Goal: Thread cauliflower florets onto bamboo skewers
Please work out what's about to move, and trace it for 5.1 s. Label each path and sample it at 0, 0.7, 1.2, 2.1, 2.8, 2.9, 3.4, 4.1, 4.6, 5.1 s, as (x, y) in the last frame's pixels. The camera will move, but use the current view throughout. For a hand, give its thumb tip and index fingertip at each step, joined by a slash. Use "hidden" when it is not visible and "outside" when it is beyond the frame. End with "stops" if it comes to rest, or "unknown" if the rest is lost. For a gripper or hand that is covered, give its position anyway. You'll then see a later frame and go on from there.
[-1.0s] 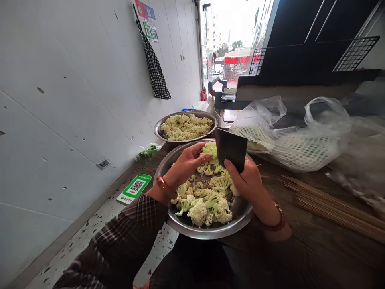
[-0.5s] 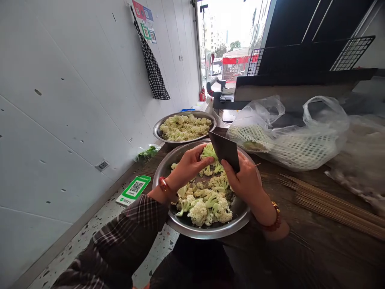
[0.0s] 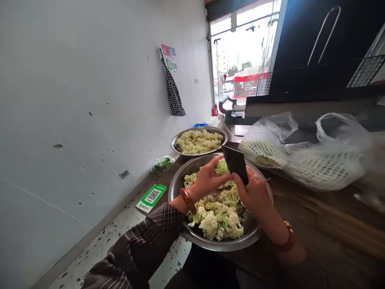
cleaver with cream handle: (237, 167) (227, 170) (230, 167) (243, 167) (236, 170) (236, 171) (234, 171) stops
left hand: (232, 176)/(227, 158) (225, 178)/(227, 168) (227, 177)/(229, 168) (219, 170)/(222, 155) (223, 175)/(225, 166) (223, 174)/(226, 166) (221, 175)/(226, 172) (222, 174)/(226, 172) (223, 178)/(227, 176) (231, 180)/(229, 169)
right hand: (233, 173)/(233, 178) (228, 177)/(228, 181) (230, 175)/(229, 178) (239, 170)/(240, 179) (232, 178)/(230, 183) (232, 178)/(230, 182) (231, 180)/(232, 188) (231, 178)/(228, 180) (230, 179)/(228, 179) (230, 178)/(229, 183)

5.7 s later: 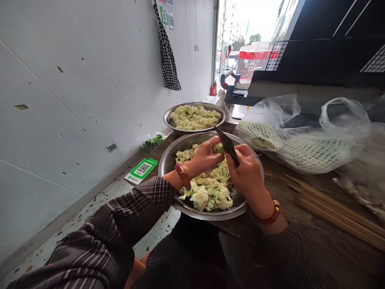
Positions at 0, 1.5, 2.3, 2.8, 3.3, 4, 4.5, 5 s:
cleaver with cream handle: (229, 149) (243, 144) (254, 144) (304, 148) (309, 203) (337, 253) stops
round cauliflower floret: (218, 149) (216, 147) (210, 139) (208, 139) (210, 141) (211, 146) (210, 146) (204, 141)
bamboo skewer: (259, 156) (259, 156) (259, 156) (259, 156) (259, 156) (259, 156) (261, 159) (249, 147)
left hand: (225, 157)/(228, 146) (218, 155)/(216, 145) (207, 139)/(210, 133) (209, 134)/(207, 137) (210, 136)/(211, 134) (213, 140)/(212, 141) (210, 141)/(214, 140) (205, 139)/(201, 137)
right hand: (226, 155)/(222, 153) (239, 151)/(238, 158) (247, 145)/(240, 147) (305, 140)/(283, 138) (307, 212)/(303, 202) (298, 200)/(293, 191) (225, 171)/(225, 172) (247, 155)/(245, 156)

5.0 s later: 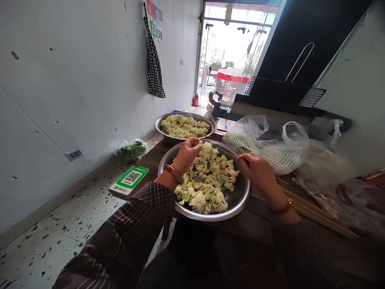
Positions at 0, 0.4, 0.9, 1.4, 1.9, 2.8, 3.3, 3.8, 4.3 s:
round cauliflower floret: (205, 149) (214, 151) (212, 143) (210, 139) (210, 139) (209, 139) (210, 139) (213, 141) (213, 142)
bamboo skewer: (236, 156) (238, 154) (221, 161) (243, 187) (231, 179) (235, 183) stops
right hand: (239, 161)/(236, 162) (238, 164)/(232, 165) (222, 162)/(214, 159) (232, 158)/(224, 152) (220, 161)/(210, 153) (221, 161)/(212, 153) stops

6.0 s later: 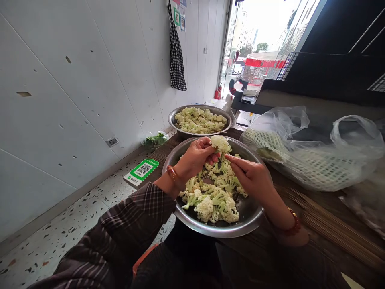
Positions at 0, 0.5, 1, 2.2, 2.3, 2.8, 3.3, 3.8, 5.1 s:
round cauliflower floret: (220, 144) (220, 142) (222, 146) (224, 143) (220, 139) (231, 146) (247, 143) (260, 157) (258, 158)
bamboo skewer: (226, 157) (226, 157) (251, 199) (225, 158) (223, 157) (240, 169) (261, 182) (272, 202) (271, 204)
left hand: (223, 147)/(217, 148) (222, 145)/(222, 146) (226, 149)/(222, 151) (226, 142)/(222, 148) (225, 140)/(221, 145) (239, 150)/(236, 149) (231, 152)/(232, 152) (222, 164)/(229, 163) (220, 159)/(220, 161)
right hand: (233, 164)/(223, 158) (232, 163)/(224, 158) (231, 164)/(222, 159) (229, 162)/(222, 162) (228, 162)/(222, 161) (230, 157)/(228, 163) (247, 154)/(242, 162) (256, 164)/(249, 170) (257, 168)/(248, 174)

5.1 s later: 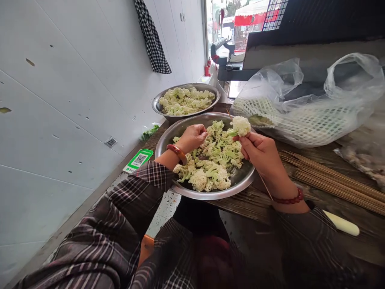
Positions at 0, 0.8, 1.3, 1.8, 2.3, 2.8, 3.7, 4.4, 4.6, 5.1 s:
round cauliflower floret: (240, 126) (237, 129) (227, 137) (227, 138) (226, 138) (225, 138) (227, 138) stops
bamboo skewer: (255, 167) (255, 168) (252, 173) (250, 173) (250, 174) (250, 174) (249, 172) hidden hidden hidden
green-stemmed cauliflower floret: hidden (211, 133) (205, 123) (202, 124) (200, 124) (199, 124) (202, 124) (203, 123) stops
left hand: (208, 136)/(208, 138) (215, 131)/(208, 132) (211, 123)/(206, 123) (209, 124)/(203, 122) (208, 123)/(202, 123) (208, 123)/(202, 123) (209, 125)/(205, 124) (209, 119)/(202, 125) (210, 121)/(203, 126) (211, 122)/(204, 127)
right hand: (239, 136)/(233, 144) (236, 139)/(233, 149) (227, 146)/(233, 158) (229, 146)/(235, 159) (229, 147)/(237, 160) (228, 147)/(238, 160) (230, 145)/(239, 159) (229, 146)/(240, 159) (229, 146)/(240, 158) (232, 145)/(244, 158)

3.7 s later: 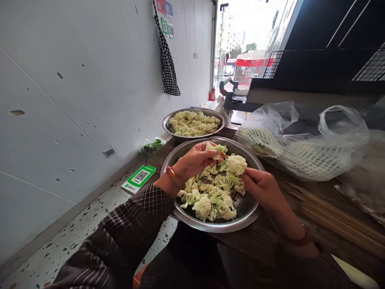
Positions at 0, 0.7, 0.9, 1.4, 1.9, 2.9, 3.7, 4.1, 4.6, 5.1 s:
round cauliflower floret: (236, 165) (236, 165) (236, 165) (237, 165) (237, 165) (229, 154) (222, 183) (237, 173) (253, 171) (259, 170)
bamboo skewer: (259, 204) hidden hidden hidden hidden (237, 174) (219, 185) (241, 196) (257, 194) (259, 190)
green-stemmed cauliflower floret: (214, 150) (216, 150) (216, 150) (217, 151) (223, 158) (213, 149) (196, 173) (222, 166) (240, 163) (244, 159)
left hand: (222, 153)/(216, 151) (222, 147)/(214, 151) (223, 149)/(215, 152) (224, 150)/(216, 153) (230, 155)/(222, 159) (224, 144)/(221, 151) (213, 187)/(205, 188) (198, 154)/(200, 157) (219, 159)/(218, 161) (208, 155)/(210, 156)
right hand: (239, 173)/(247, 188) (238, 174)/(248, 188) (238, 174)/(249, 188) (240, 173)/(253, 188) (240, 173)/(251, 188) (235, 175)/(228, 173) (218, 199)/(223, 219) (232, 184)/(230, 188) (245, 182)/(240, 185) (253, 181)/(242, 182)

